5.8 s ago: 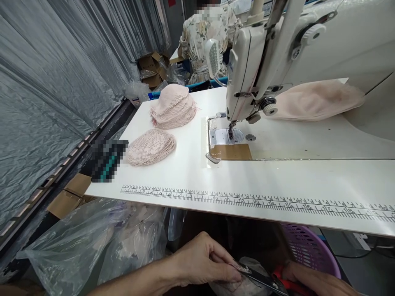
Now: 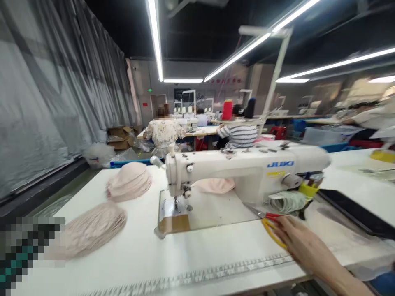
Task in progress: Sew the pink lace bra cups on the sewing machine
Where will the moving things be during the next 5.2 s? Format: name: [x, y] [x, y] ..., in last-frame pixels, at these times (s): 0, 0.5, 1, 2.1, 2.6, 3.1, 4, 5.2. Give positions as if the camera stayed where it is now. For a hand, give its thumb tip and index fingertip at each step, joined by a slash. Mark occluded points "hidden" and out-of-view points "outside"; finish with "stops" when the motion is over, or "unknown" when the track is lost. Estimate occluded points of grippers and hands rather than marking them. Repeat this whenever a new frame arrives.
mesh-lined pink lace bra cup: hidden outside outside outside outside [127, 260] [137, 176] [132, 178]
right hand: [276, 225]/[273, 226] outside unknown

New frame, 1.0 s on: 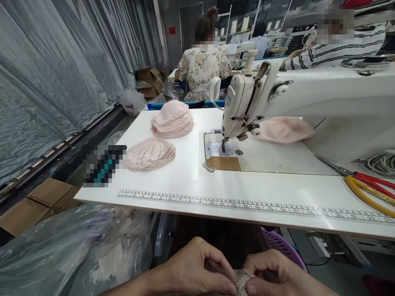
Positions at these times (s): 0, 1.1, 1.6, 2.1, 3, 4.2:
mesh-lined pink lace bra cup: [243, 283] [230, 293] [220, 281] [190, 180] [175, 118] [171, 119]
left hand: [240, 295]/[241, 288] outside/[227, 295] [205, 294]/[214, 289] [157, 204]/[165, 199] [168, 115]/[165, 114] [155, 156]/[158, 157]

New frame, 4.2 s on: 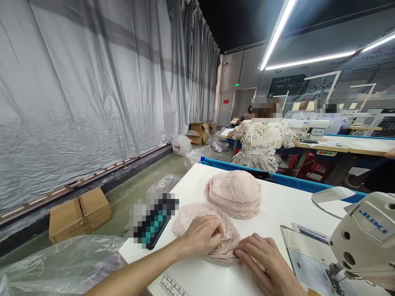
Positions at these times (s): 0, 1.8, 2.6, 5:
pink lace piece: [207, 230] outside outside [246, 259]
left hand: [217, 235]/[221, 239] outside outside unknown

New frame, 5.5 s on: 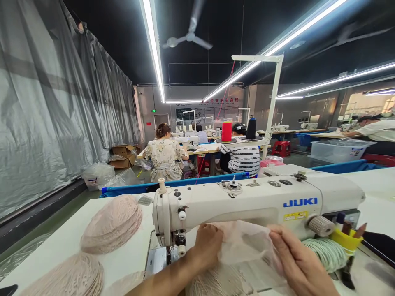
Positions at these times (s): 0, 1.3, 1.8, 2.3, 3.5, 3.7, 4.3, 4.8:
sheer pink mesh piece: [246, 243] hidden outside hidden outside [169, 293] [139, 290] [139, 290]
sheer pink mesh piece: hidden [214, 291] [218, 276] [222, 269] [222, 254] [222, 254] [222, 254] [226, 249]
right hand: [262, 233]/[257, 243] outside/[209, 274] [209, 261]/[210, 253] [222, 240]/[226, 233] unknown

